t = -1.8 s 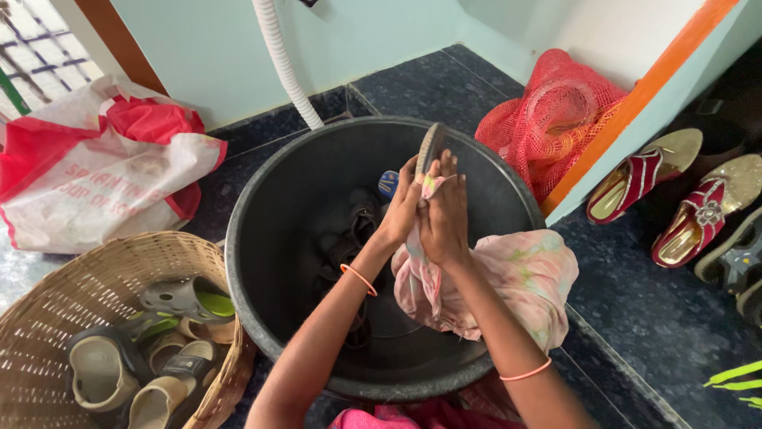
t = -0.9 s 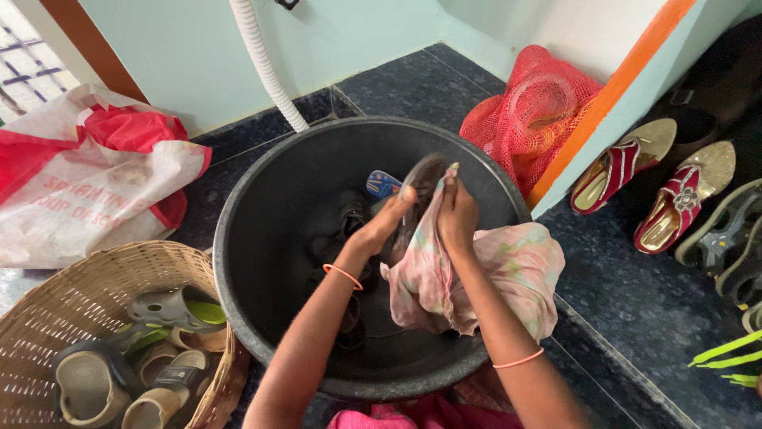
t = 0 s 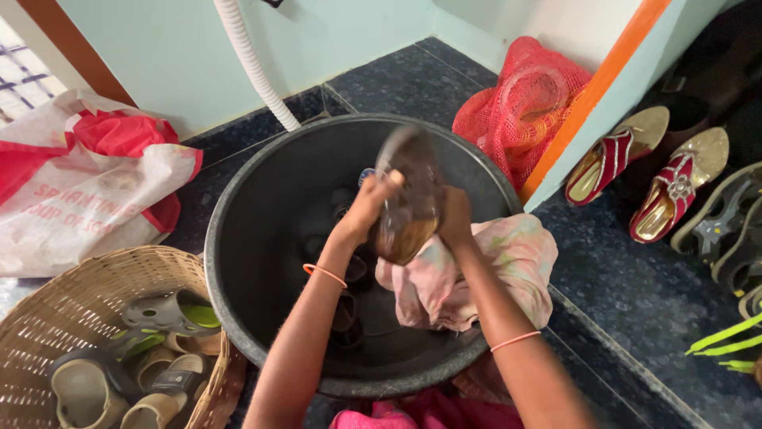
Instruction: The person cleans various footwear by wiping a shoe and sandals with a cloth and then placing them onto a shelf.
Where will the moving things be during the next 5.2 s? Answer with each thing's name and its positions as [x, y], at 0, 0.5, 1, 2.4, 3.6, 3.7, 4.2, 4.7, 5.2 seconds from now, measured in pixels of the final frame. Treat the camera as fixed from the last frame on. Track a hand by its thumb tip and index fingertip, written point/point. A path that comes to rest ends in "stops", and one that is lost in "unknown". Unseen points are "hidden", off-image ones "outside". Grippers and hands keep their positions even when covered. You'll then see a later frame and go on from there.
brown woven leather sandal: [407, 197] [408, 189] [454, 186] [746, 291] outside outside outside outside outside
left hand: [399, 173]/[408, 181] [387, 162]/[401, 160] [439, 162]/[432, 149] [704, 315]/[738, 244] [724, 339]/[753, 316] [721, 345]/[756, 316] [731, 351]/[761, 329] [723, 366]/[759, 348] [699, 361]/[724, 336]
right hand: [417, 205]/[424, 199] [439, 191]/[430, 185] [490, 200]/[468, 191] [710, 324]/outside outside outside outside outside outside

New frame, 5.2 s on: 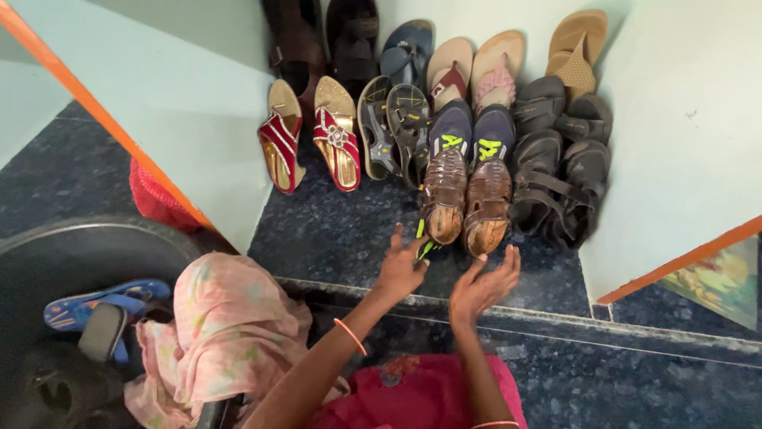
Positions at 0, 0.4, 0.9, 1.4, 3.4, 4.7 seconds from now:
pink floral cloth: [226, 334] [226, 334] [226, 334] [226, 334] [182, 320] [159, 316]
black strap school shoe: [60, 384] [60, 384] [60, 384] [60, 384] [60, 384] [63, 400]
left hand: [425, 264]/[425, 236] [389, 269]/[386, 238] [288, 278]/[285, 255] [99, 317]/[116, 322] outside [134, 404]/[95, 401]
right hand: [485, 253]/[511, 246] [422, 253]/[445, 238] [290, 276]/[294, 253] [174, 296]/[163, 291] [100, 203]/[96, 181] [116, 220]/[112, 183]

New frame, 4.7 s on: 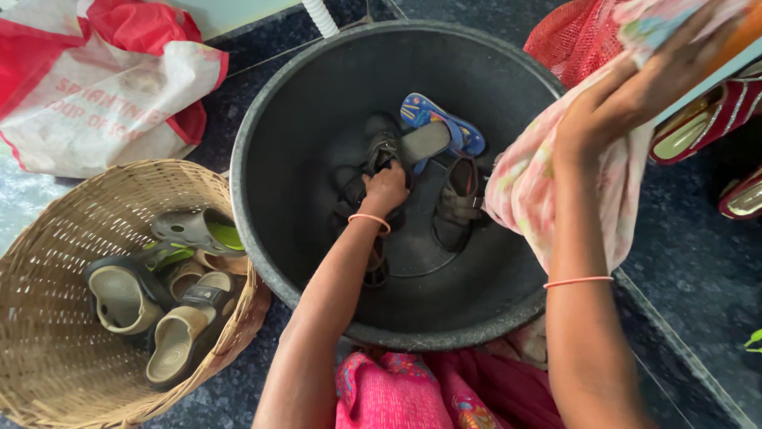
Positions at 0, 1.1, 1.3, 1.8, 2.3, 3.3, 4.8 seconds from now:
pink floral cloth: [566, 173] [553, 208] [556, 207] [552, 208] [546, 207] [543, 210] [549, 209]
black strap school shoe: [383, 145] [472, 69] [462, 88] [438, 92] [459, 135] [351, 102] [400, 106]
left hand: [408, 190]/[391, 164] [459, 145]/[471, 117] [462, 139]/[466, 116] [447, 114]/[444, 117] [448, 155]/[438, 152] [316, 104]/[366, 88] [372, 70]/[397, 69]
right hand: [639, 60]/[704, 21] [474, 115]/[483, 76] [475, 113]/[480, 82] [457, 123]/[461, 90] [502, 104]/[515, 73] [395, 164]/[400, 127] [418, 148]/[439, 102]

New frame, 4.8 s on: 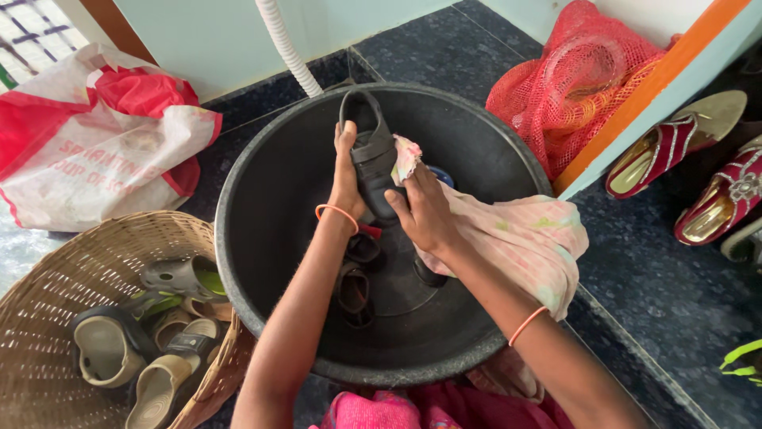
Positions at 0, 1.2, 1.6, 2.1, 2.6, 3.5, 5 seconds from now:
pink floral cloth: [510, 238] [495, 235] [507, 246] [499, 239] [505, 231] [496, 252] [474, 257]
black strap school shoe: [371, 155] [407, 207] [375, 176] [424, 179] [446, 154] [437, 131] outside
left hand: [345, 127]/[367, 124] [412, 174]/[422, 179] [355, 141]/[380, 155] [409, 171]/[397, 145] [420, 156]/[410, 159] [397, 134]/[423, 134] [692, 319]/[694, 292]
right hand: [388, 190]/[404, 150] [454, 118]/[420, 142] [395, 191]/[396, 170] [458, 158]/[454, 163] [495, 118]/[481, 127] [473, 205]/[473, 203] [699, 314]/outside

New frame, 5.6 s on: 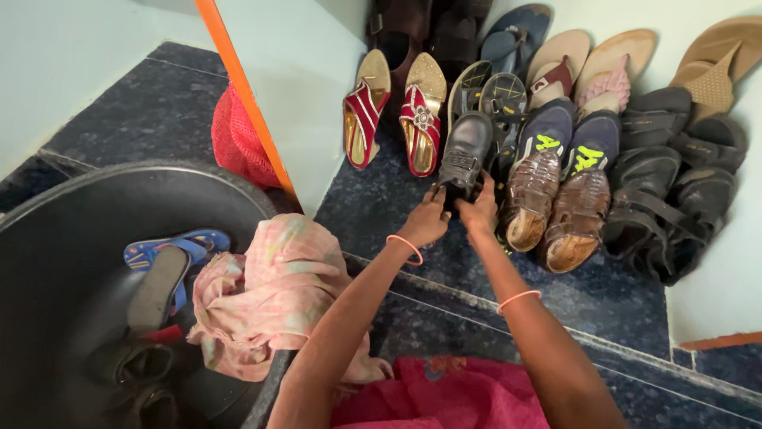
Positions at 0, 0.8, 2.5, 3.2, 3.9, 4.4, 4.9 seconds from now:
pink floral cloth: [274, 298] [274, 298] [282, 286] [256, 262] [250, 264] [245, 266] [260, 275]
black strap school shoe: [464, 157] [456, 144] hidden hidden hidden hidden hidden
black strap school shoe: [133, 363] [133, 363] [133, 363] [133, 363] [120, 373] [118, 311] [86, 317]
left hand: [447, 214]/[440, 186] [444, 206]/[445, 173] [146, 295]/[138, 279] [114, 338]/[115, 343] [149, 336]/[141, 339] [98, 273]/[118, 279] [26, 278]/[95, 249]
right hand: [457, 199]/[481, 170] [451, 184]/[474, 162] [177, 319]/[193, 293] [198, 211]/[192, 193] unknown

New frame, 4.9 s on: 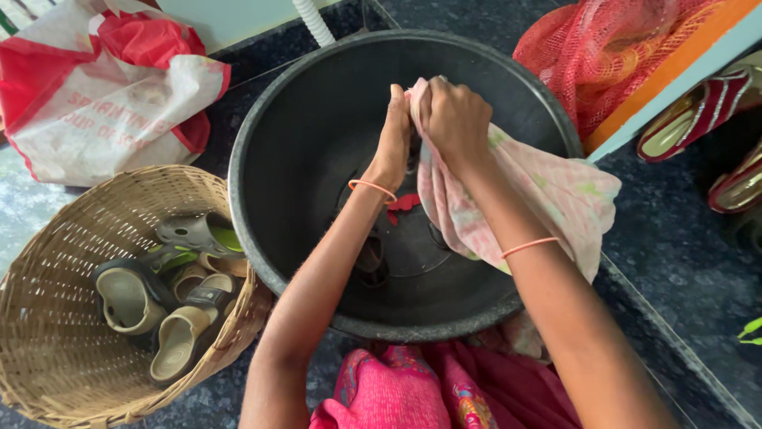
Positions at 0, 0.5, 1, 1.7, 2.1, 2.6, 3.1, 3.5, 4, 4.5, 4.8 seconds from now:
pink floral cloth: [524, 197] [529, 203] [501, 195] [513, 209] [531, 219] [510, 215] [518, 207] [524, 214] stops
black strap school shoe: [414, 143] [415, 143] [415, 133] [417, 139] [418, 147] [413, 148] [426, 116] [396, 122] [391, 137] [426, 180] [409, 169]
left hand: [394, 88]/[433, 94] [381, 98]/[425, 114] [400, 96]/[383, 132] [408, 118]/[388, 139] [410, 122]/[396, 141] [391, 121]/[373, 136] [393, 108]/[364, 122] [374, 122]/[347, 121] [363, 124]/[345, 93] [431, 138]/[435, 135] [399, 126]/[411, 131]
right hand: [423, 90]/[430, 93] [423, 115]/[431, 96] [444, 89]/[449, 93] [446, 101]/[444, 95] [433, 151]/[427, 139] [474, 107]/[468, 114] [495, 116]/[512, 96] [433, 128]/[440, 102] [447, 135]/[440, 119] [456, 96]/[448, 85] [425, 124]/[411, 98]

